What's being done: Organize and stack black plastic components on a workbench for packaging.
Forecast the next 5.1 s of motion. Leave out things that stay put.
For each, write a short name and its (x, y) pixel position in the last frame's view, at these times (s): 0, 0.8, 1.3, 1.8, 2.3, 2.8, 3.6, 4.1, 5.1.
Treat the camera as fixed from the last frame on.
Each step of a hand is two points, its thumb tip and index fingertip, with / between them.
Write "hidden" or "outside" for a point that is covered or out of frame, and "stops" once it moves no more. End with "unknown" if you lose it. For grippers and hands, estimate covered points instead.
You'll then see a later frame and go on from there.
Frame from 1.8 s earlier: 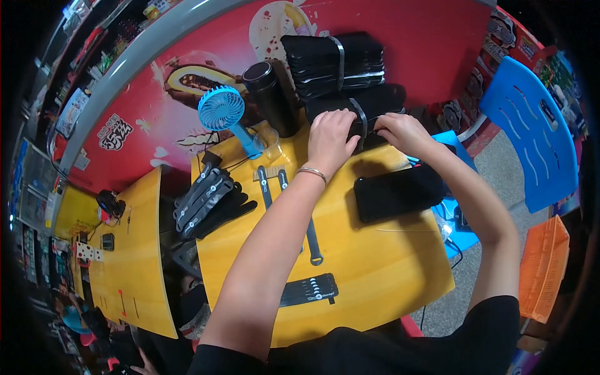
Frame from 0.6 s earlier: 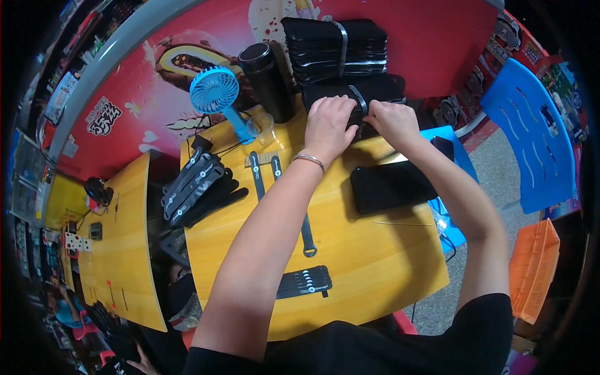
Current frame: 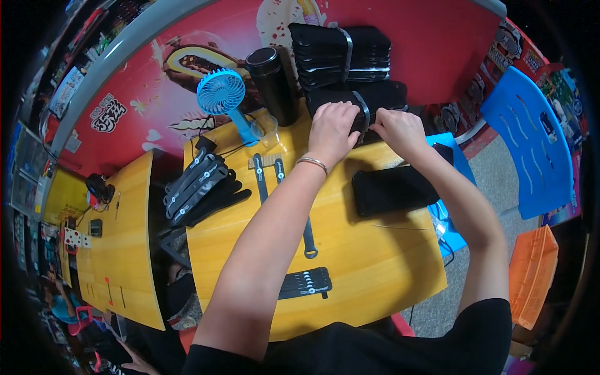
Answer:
plain black strap: hidden (417, 273) (378, 266) (356, 337) (407, 273) hidden hidden hidden (395, 283)
black strap with white logo: (307, 223) (307, 223) (307, 223) (307, 223) (307, 223) (307, 223) (337, 268) (319, 303) (289, 300)
left hand: (358, 130)/(359, 108) (390, 212)/(392, 210) unknown
right hand: (376, 124)/(387, 120) (425, 272)/(423, 275) (373, 256)/(374, 254) (358, 330)/(357, 325) (410, 263)/(407, 260) (333, 234)/(336, 221) (324, 261)/(326, 258) (356, 285)/(357, 282) (342, 286)/(342, 282)

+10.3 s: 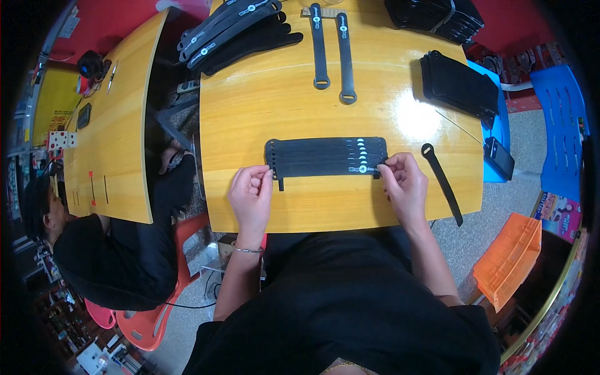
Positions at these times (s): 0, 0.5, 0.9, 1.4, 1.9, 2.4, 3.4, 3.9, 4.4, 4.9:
black strap with white logo: (346, 57) (346, 57) (346, 57) (346, 57) (346, 57) (346, 57) (369, 88) (443, 103) (540, 148) (414, 172)
black strap with white logo: (319, 46) (319, 46) (319, 46) (319, 46) (319, 46) (319, 46) (349, 83) (329, 74) (323, 52) (338, 61)
left hand: (271, 172)/(269, 168) (272, 171)/(269, 167) (271, 171)/(269, 167) (271, 170)/(270, 167) (334, 200)/(328, 163) (339, 203)/(334, 163) (333, 131)/(312, 90) (344, 65)/(345, 58) (333, 61)/(328, 35) (354, 187)/(363, 163)
right hand: (383, 164)/(391, 164) (383, 163)/(391, 162) (384, 163)/(391, 162) (383, 163)/(393, 160) (359, 191)/(360, 174) (385, 120)/(387, 112) (366, 82)/(356, 81) (447, 118)/(433, 124) (534, 158)/(520, 158) (403, 175)/(400, 166)

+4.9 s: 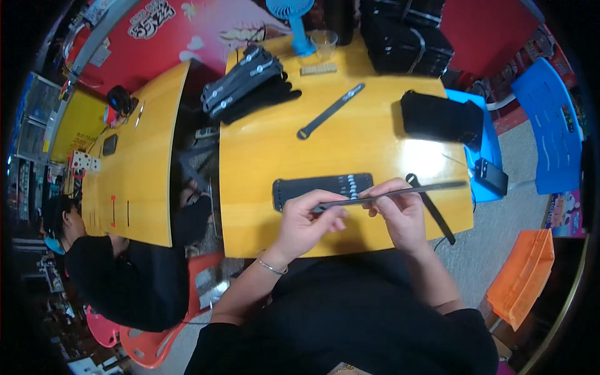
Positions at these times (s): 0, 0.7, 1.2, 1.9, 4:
black strap with white logo: (389, 194) (330, 225) (330, 215) (327, 209) (326, 207)
left hand: (342, 212)/(349, 192) (288, 228)/(290, 218) (281, 222)/(283, 214) (281, 211)/(279, 204) unknown
right hand: (380, 198)/(376, 190) (379, 221)/(373, 214) (384, 208)/(378, 199) (381, 204)/(388, 196) (377, 201)/(387, 195)

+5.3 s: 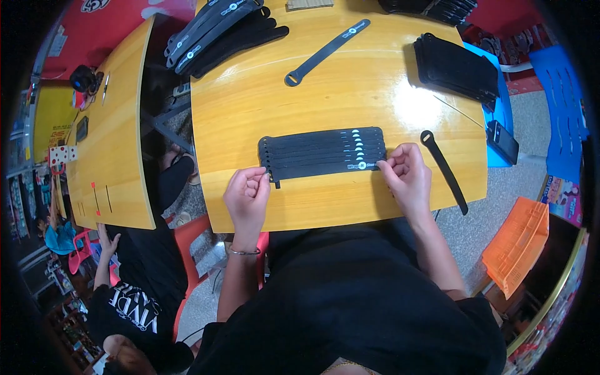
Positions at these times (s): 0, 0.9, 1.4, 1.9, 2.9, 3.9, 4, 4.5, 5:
black strap with white logo: (327, 52) (327, 52) (327, 52) (327, 52) (379, 113) (327, 182) (327, 178) stops
left hand: (267, 174)/(264, 167) (262, 173)/(261, 168) (329, 202)/(315, 165) (311, 122)/(299, 96) (327, 138)/(327, 131) (273, 186)/(274, 181) (271, 181)/(271, 177) (271, 177)/(270, 171) (271, 176)/(269, 171)
right hand: (383, 160)/(396, 154) (389, 162)/(391, 157) (369, 183)/(362, 165) (410, 168)/(407, 161) (374, 174)/(376, 127) (391, 176)/(386, 166) (392, 173)/(388, 165) (391, 168)/(399, 162) (389, 165)/(401, 161)

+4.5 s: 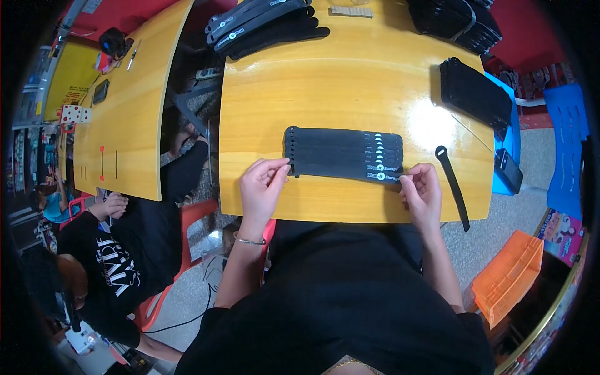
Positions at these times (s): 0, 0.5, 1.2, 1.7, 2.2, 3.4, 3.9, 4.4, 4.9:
plain black strap: (456, 187) (456, 187) (456, 187) (456, 187) (456, 187) (456, 187) (456, 187) (452, 180) (384, 197)
left hand: (289, 166)/(289, 160) (289, 165)/(288, 160) (289, 165)/(288, 162) (287, 166)/(286, 162) (287, 166)/(286, 163) (287, 165)/(284, 163) (332, 191)/(338, 160) (343, 190)/(345, 159) (381, 209)/(382, 173)
right hand: (404, 174)/(412, 171) (403, 172)/(415, 170) (403, 171)/(414, 172) (401, 171)/(411, 174) (400, 169)/(411, 174) (400, 168)/(410, 171) (357, 208)/(357, 180) (450, 182)/(463, 172) (400, 201)/(405, 196)

